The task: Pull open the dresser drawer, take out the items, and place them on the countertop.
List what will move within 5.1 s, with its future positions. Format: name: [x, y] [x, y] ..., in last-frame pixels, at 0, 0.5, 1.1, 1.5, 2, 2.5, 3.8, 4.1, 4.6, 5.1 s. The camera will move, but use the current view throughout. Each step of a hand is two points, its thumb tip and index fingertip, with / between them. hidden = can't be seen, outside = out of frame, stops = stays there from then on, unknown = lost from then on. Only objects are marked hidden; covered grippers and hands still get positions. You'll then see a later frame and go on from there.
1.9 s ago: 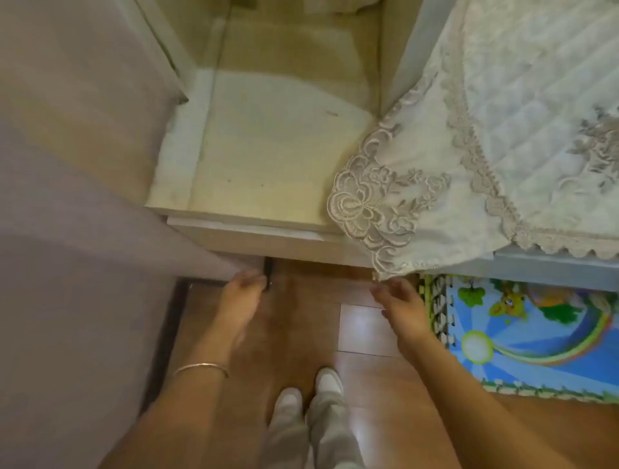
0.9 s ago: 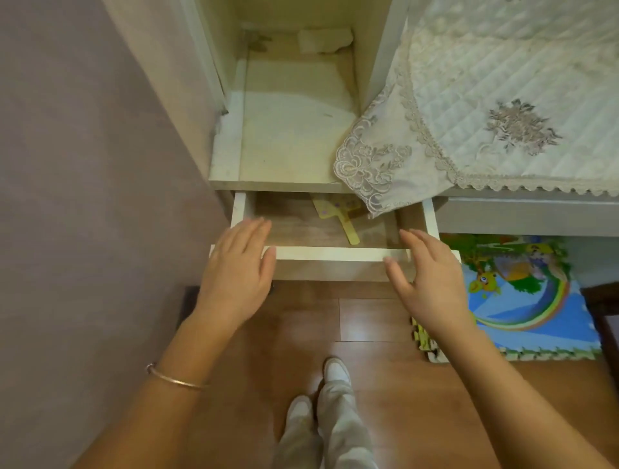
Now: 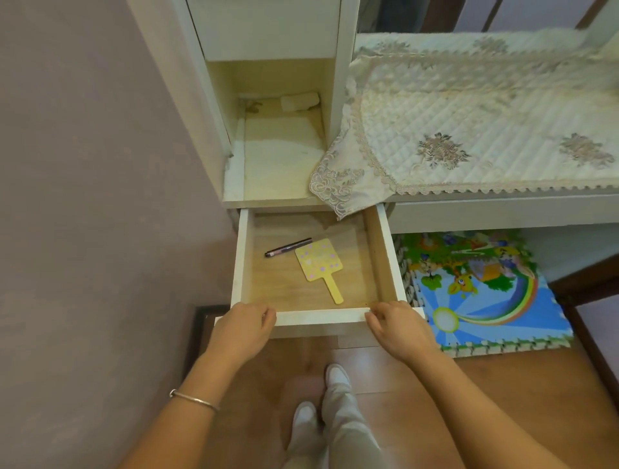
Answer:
wide white wooden drawer: [493, 213] [493, 213] [493, 213] [493, 213] [461, 233] [456, 237] [494, 271] [492, 272] [473, 283] [473, 283]
left hand: [270, 304]/[263, 328] [397, 250]/[369, 204] outside/[580, 159] [516, 226]/[488, 216] [447, 239]/[450, 232] [463, 262]/[468, 255] [530, 311]/[528, 338] [544, 317]/[533, 338] outside/[612, 234] outside
right hand: [369, 309]/[374, 316] [469, 268]/[493, 225] outside [587, 220]/[590, 206] [532, 231]/[532, 229] [552, 258]/[552, 252] outside outside outside outside

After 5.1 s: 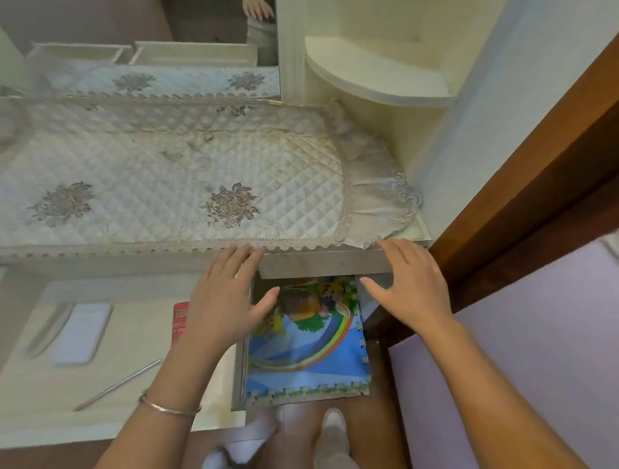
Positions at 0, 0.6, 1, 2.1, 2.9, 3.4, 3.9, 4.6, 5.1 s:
small white wooden drawer: [329, 263] [329, 263] [336, 265] [346, 286] [350, 332] [349, 322] [345, 318] stops
cream snap pouch: hidden hidden hidden [306, 303] [306, 303] [306, 303] [306, 303] [313, 314] [301, 229]
round white jar: hidden hidden hidden [373, 304] [373, 304] [373, 304] [369, 300] [368, 300] [359, 220]
left hand: [276, 287]/[258, 249] [308, 300]/[295, 290] [291, 291]/[294, 279] [305, 305]/[291, 311] [304, 376]/[294, 403] [305, 351]/[296, 360] [330, 313]/[299, 291] [334, 320]/[303, 290] [323, 245]/[275, 209]
right hand: [363, 278]/[379, 240] [362, 288]/[372, 277] [364, 276]/[364, 272] [380, 302]/[382, 295] [396, 373]/[400, 387] [394, 360]/[413, 381] [362, 315]/[363, 284] [358, 310]/[361, 278] [344, 234]/[355, 192]

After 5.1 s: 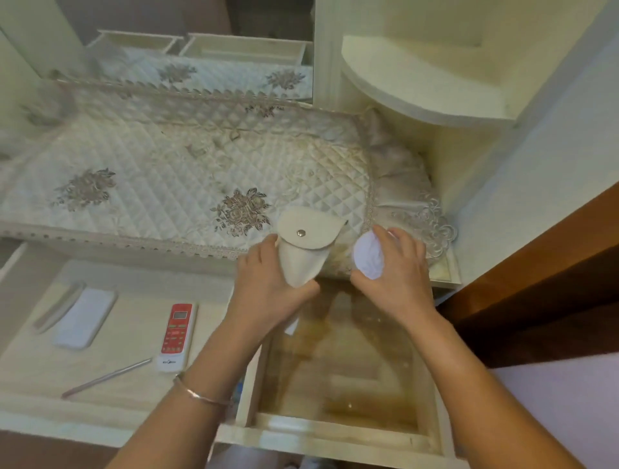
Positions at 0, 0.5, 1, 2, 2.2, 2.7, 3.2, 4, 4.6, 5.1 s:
thin silver makeup brush: [107, 377] [107, 377] [107, 377] [107, 377] [120, 365] [109, 253] [222, 196] stops
red and white remote control: [177, 337] [177, 337] [177, 337] [172, 333] [182, 333] [182, 268] [266, 193] stops
cream snap pouch: [302, 256] [308, 200] [307, 205] stops
round white jar: [372, 254] [360, 201] stops
left hand: [318, 284]/[278, 230] [323, 209]/[291, 192] [285, 226]/[254, 197] [123, 373]/[127, 358] [124, 358]/[131, 356] [124, 242]/[127, 248] [226, 176]/[225, 183] [115, 239]/[118, 227] [50, 313]/[53, 286] [45, 319]/[54, 290]
right hand: [352, 268]/[373, 220] [345, 212]/[365, 180] [328, 221]/[344, 184] [142, 352]/[181, 316] [150, 345]/[195, 318] [151, 289]/[188, 252] [245, 200]/[280, 186] [173, 232]/[202, 208] [55, 327]/[106, 292] [64, 316]/[107, 292]

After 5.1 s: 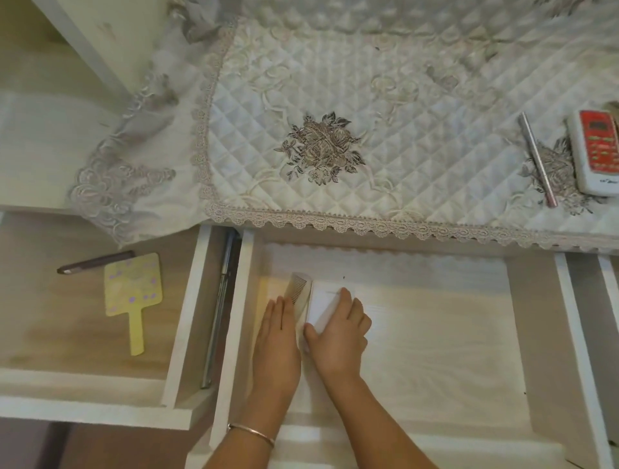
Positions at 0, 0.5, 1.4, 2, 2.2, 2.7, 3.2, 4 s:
beige comb: [298, 302] [300, 299] [450, 150] [449, 160] stops
white power bank: [327, 314] [335, 319] [508, 159] stops
left hand: [283, 324]/[281, 287] [291, 321]/[290, 287] [456, 149]/[442, 142] [453, 164]/[435, 133] [458, 164]/[434, 133] [325, 230]/[294, 198] [43, 318]/[35, 259] [78, 270]/[90, 251]
right hand: [309, 320]/[346, 286] [338, 317]/[354, 293] [530, 144]/[533, 134] [480, 171]/[525, 140] [479, 172]/[521, 146] [426, 208]/[449, 157] [168, 315]/[216, 254] [133, 318]/[154, 305]

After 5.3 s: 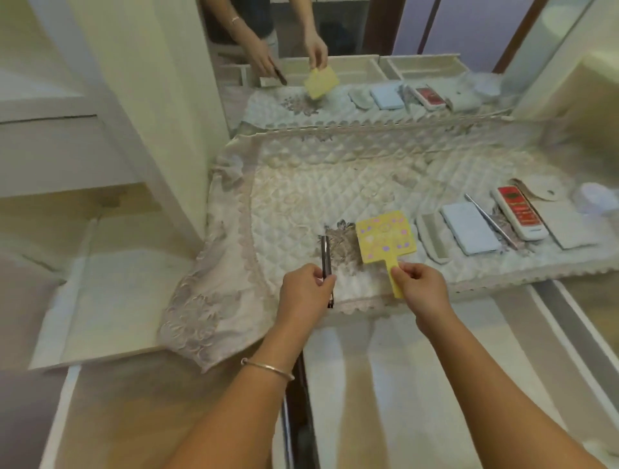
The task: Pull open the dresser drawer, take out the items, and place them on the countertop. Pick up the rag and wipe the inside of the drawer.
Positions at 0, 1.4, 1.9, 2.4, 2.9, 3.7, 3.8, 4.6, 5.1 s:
dark cosmetic pen: [327, 269] [348, 245] stops
left hand: [331, 271]/[323, 273] [359, 289]/[344, 247] outside unknown
right hand: [392, 265]/[394, 264] [423, 318]/[446, 282] outside unknown

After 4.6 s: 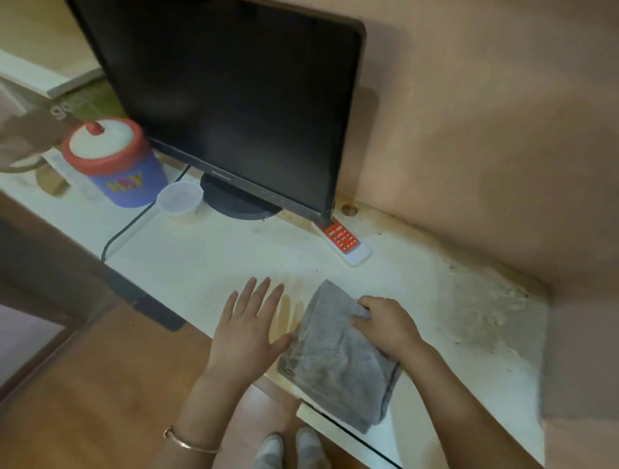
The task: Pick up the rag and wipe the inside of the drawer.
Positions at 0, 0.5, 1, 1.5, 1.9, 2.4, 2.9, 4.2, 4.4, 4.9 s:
gray rag: [339, 355] [253, 304] outside hidden hidden hidden hidden hidden hidden hidden
left hand: [294, 333]/[281, 283] [201, 366]/[154, 317] unknown
right hand: [352, 314]/[358, 318] [243, 283]/[259, 291] outside unknown

